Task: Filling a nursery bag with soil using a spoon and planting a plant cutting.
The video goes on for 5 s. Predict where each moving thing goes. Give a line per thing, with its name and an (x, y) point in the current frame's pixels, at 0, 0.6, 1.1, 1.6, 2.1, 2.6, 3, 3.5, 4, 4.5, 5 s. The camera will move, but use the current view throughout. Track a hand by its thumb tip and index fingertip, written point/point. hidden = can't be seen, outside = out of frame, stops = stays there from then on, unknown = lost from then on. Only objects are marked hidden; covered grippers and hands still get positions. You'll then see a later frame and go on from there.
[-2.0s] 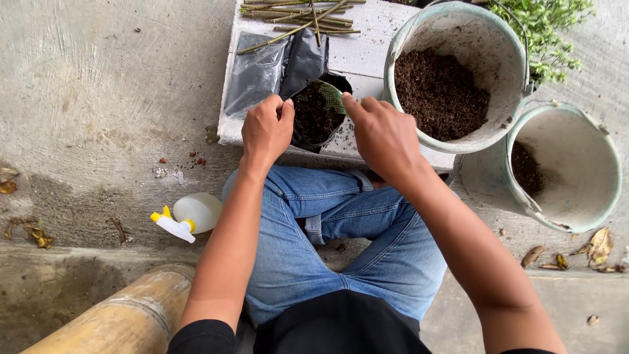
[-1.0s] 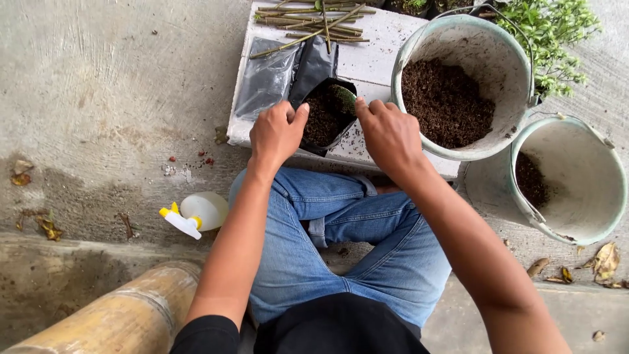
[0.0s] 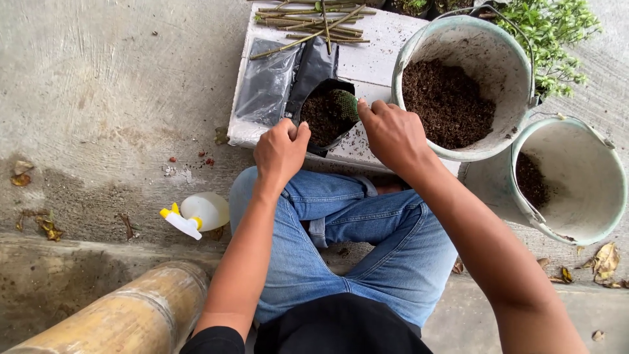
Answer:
green slotted spoon: (351, 106) (340, 115) (354, 108) (346, 114) (344, 120) (340, 126) (336, 127) (338, 119) (344, 112) (350, 115) (352, 107)
left hand: (304, 128)/(297, 147) (298, 122)/(293, 140) (300, 123)/(294, 147) (321, 151)/(331, 167) (321, 150)/(330, 165) (321, 154)/(330, 164) (318, 152)/(329, 164) (320, 154)/(329, 171) (303, 114)/(299, 128) (302, 115)/(300, 134) (326, 145)/(348, 178)
right hand: (379, 121)/(364, 108) (361, 128)/(351, 110) (379, 122)/(376, 122) (362, 106)/(347, 106) (363, 113)/(351, 112) (373, 119)/(347, 119) (364, 127)/(342, 116) (367, 130)/(351, 112) (369, 124)/(361, 111) (372, 131)/(371, 130) (373, 90)/(371, 100)

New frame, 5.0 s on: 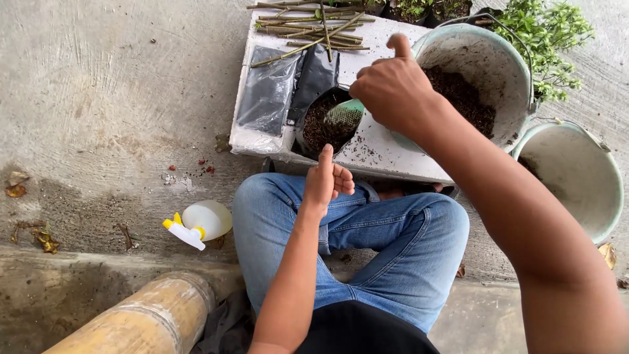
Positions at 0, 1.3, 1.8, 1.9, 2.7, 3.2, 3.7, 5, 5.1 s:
green slotted spoon: (351, 109) (342, 94) (340, 98) (341, 98) (338, 115) (476, 84) (474, 77) (452, 101) (461, 99)
left hand: (326, 147)/(348, 179) (330, 152)/(345, 172) (313, 148)/(331, 171) (313, 148)/(329, 170) (308, 157)/(323, 172) (357, 159)/(354, 163) (428, 147)/(394, 101) (417, 144)/(387, 105) (375, 140)/(360, 112)
right hand: (371, 92)/(369, 102) (369, 74)/(371, 77) (378, 108)/(372, 105) (373, 107)/(367, 104) (363, 125)/(355, 112) (505, 88)/(496, 66) (484, 86)/(488, 93) (463, 109)/(455, 96) (474, 110)/(466, 95)

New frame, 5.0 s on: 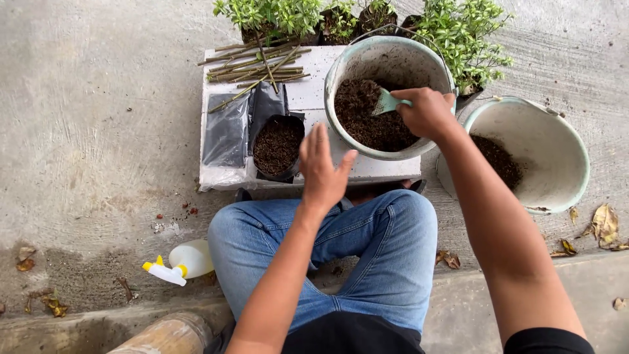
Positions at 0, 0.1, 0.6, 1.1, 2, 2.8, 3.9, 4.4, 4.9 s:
green slotted spoon: (388, 101) (395, 98) (405, 102) (300, 128) (289, 138) (296, 125) (299, 120) (283, 139) (289, 136)
open black nursery bag: (278, 147) (278, 147) (278, 147) (277, 145) (277, 142) (276, 143) (275, 143) (265, 139) (269, 141)
left hand: (356, 147)/(323, 118) (318, 151)/(299, 130) (258, 156)/(241, 152) (253, 144)/(253, 153) (252, 148)/(253, 166) (253, 154)/(253, 171) (261, 154)/(264, 185) (278, 171)/(293, 188) (280, 172)/(293, 185)
right hand: (400, 106)/(390, 96) (409, 105)/(399, 93) (424, 112)/(414, 93) (315, 127)/(301, 122) (322, 142)/(297, 128) (325, 128)/(307, 117) (322, 111)/(309, 106) (299, 128)/(280, 127) (303, 126)/(294, 128)

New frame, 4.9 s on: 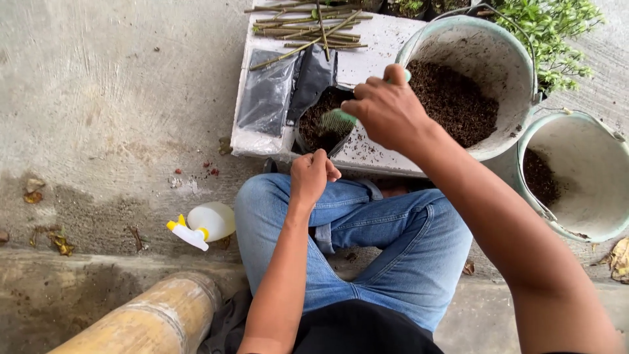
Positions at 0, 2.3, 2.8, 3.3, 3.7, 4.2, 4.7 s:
green slotted spoon: (341, 118) (454, 100) (434, 105) (460, 91) (448, 94) (480, 106) (487, 65)
right hand: (360, 110)/(349, 110) (464, 117)/(472, 102) (446, 121)/(452, 105) (456, 116)/(464, 97) (457, 119)/(465, 99) (497, 121)/(497, 102) (512, 86)/(510, 65)

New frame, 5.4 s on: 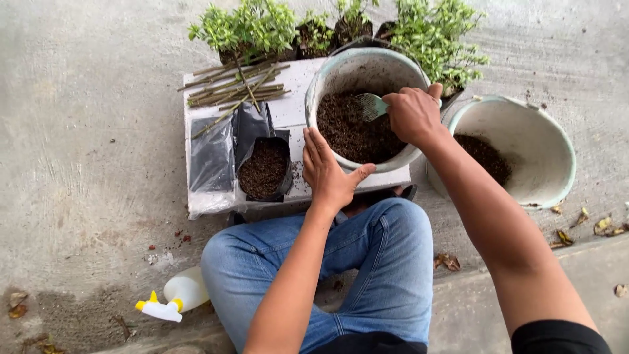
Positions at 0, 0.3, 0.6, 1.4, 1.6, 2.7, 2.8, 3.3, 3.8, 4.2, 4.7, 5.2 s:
green slotted spoon: (376, 106) (400, 92) (394, 100) (385, 117) (385, 113) (400, 108) (400, 110) (391, 111) (294, 161) (273, 158) (282, 155) (286, 155)
left hand: (379, 165)/(312, 128) (380, 169)/(313, 130) (382, 169)/(316, 130) (385, 169)/(317, 130) (384, 169)/(317, 130) (249, 180)/(251, 158) (250, 178)/(249, 158) (248, 181)/(245, 160) (250, 180)/(250, 155) (250, 183)/(247, 156) stops
right hand: (395, 106)/(388, 100) (415, 97)/(415, 92) (406, 106)/(407, 106) (397, 121)/(389, 116) (397, 118)/(390, 111) (411, 117)/(404, 105) (411, 119)/(405, 106) (371, 136)/(363, 126) (307, 164)/(301, 158) (300, 162)/(284, 151) (304, 153)/(293, 146) (311, 154)/(301, 149)

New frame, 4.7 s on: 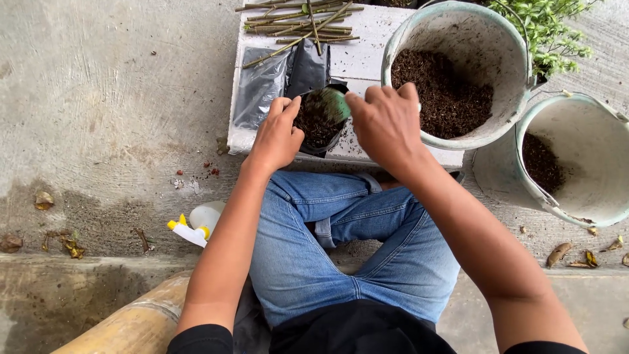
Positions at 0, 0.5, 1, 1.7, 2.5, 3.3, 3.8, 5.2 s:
green slotted spoon: (338, 104) (338, 106) (341, 104) (321, 124) (328, 114) (328, 109) (319, 119) (320, 120)
left hand: (292, 129)/(296, 98) (292, 130)/(296, 97) (293, 129)/(296, 96) (291, 131)/(295, 98) (290, 127)/(292, 97) (290, 129)/(295, 97) (287, 130)/(291, 97) (297, 142)/(304, 157)
right hand: (364, 108)/(353, 97) (367, 111)/(355, 103) (373, 108)/(364, 109) (348, 126)/(337, 124) (364, 116)/(340, 107) (369, 110)/(344, 104) (351, 119)/(333, 113) (350, 109)/(330, 111)

